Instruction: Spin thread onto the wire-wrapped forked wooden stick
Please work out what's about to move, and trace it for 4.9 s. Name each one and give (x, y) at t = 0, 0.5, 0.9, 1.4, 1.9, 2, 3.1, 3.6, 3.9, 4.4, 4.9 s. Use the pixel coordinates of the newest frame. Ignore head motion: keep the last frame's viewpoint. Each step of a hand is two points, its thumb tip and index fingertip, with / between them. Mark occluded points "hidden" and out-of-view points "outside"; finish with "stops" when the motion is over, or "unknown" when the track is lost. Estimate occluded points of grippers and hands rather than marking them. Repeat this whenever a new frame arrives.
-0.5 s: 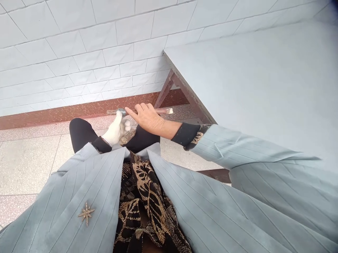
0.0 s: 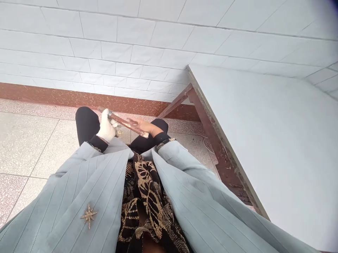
reddish-brown stick wrapped with wire: (123, 122) (114, 123) (113, 116) (119, 138) hidden hidden hidden hidden hidden hidden hidden
pale forked wooden stick: (118, 132) (125, 124) (131, 117) (124, 121) (124, 115) (124, 114) (127, 122) (127, 129) (125, 130) (125, 132) (127, 130)
left hand: (106, 106)/(111, 117) (100, 104)/(111, 110) (110, 100)/(114, 105) (116, 107)/(120, 110) (116, 105)/(118, 111) (118, 107)/(116, 115) (119, 126)/(120, 127) (118, 121)/(118, 123) (118, 119)/(118, 121) (120, 121)/(120, 122) (121, 119)/(118, 122)

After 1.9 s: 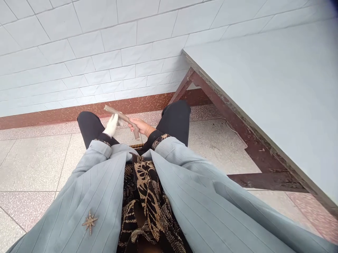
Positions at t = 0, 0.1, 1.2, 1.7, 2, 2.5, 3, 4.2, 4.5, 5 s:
pale forked wooden stick: (125, 119) (127, 118) (136, 124) (139, 131) (137, 133) (138, 134) (141, 131) (145, 128) (144, 128) (148, 124)
left hand: (116, 110)/(120, 116) (118, 112)/(118, 120) (124, 130)/(126, 131) (122, 126)/(123, 127) (122, 124)/(122, 126) (124, 125)/(124, 126) (125, 123)/(122, 126) (125, 129)/(126, 130) (127, 127)/(124, 128) (128, 133)/(128, 135)
right hand: (125, 119)/(127, 122) (125, 119)/(128, 122) (132, 127)/(128, 121) (138, 132)/(131, 132) (133, 135)/(130, 134) (128, 136)/(132, 137) (132, 136)/(132, 136) (135, 133)/(135, 131) (131, 133)/(130, 133) (136, 126)/(138, 125)

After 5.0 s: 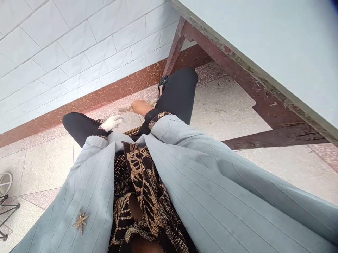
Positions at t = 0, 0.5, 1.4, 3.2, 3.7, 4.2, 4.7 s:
pale forked wooden stick: (135, 108) (126, 117) (134, 114) hidden (128, 118) (125, 107) (127, 107)
right hand: (130, 111)/(132, 109) (127, 121)/(125, 120) (131, 120)/(131, 117) unknown

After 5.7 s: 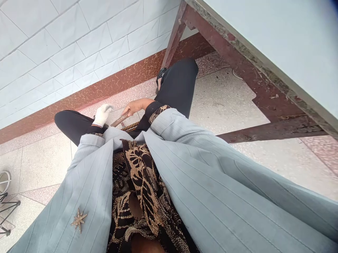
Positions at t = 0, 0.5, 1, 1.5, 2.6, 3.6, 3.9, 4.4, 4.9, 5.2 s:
pale forked wooden stick: (127, 115) (128, 101) hidden hidden hidden hidden (127, 113) (124, 99) (129, 112) (129, 114)
left hand: (109, 109)/(113, 108) (118, 118)/(121, 119) (115, 113)/(118, 113) (113, 111)/(116, 110) (116, 114)/(118, 114) (117, 116)/(118, 117) (117, 114)/(116, 114) (119, 115)/(120, 117) stops
right hand: (129, 116)/(122, 116) (124, 102)/(118, 99) unknown

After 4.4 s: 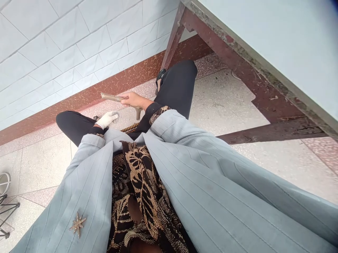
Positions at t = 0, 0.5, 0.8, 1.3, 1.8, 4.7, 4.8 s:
pale forked wooden stick: (123, 100) (129, 113) (129, 116) (121, 102) hidden (128, 114) (125, 112)
right hand: (121, 104)/(116, 101) (130, 116)/(126, 116) (132, 118)/(126, 118) (121, 106)/(115, 103) unknown

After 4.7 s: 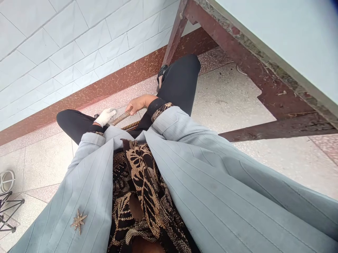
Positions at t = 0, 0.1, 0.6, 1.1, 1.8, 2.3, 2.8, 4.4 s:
pale forked wooden stick: (128, 112) (125, 110) (129, 102) (129, 112) (125, 112) (130, 99) (128, 113) (121, 105)
left hand: (118, 111)/(117, 113) (119, 111)/(117, 113) (122, 118)/(122, 121) (117, 113)/(119, 114) (120, 113)/(118, 115) (118, 113)/(119, 115) (114, 109)/(115, 111) (119, 111)/(119, 112)
right hand: (131, 117)/(125, 115) (127, 115)/(120, 113) (128, 105)/(127, 105) (132, 114)/(126, 114) (127, 117)/(120, 116) (128, 102)/(126, 99) (131, 115)/(125, 115) (124, 109)/(115, 106)

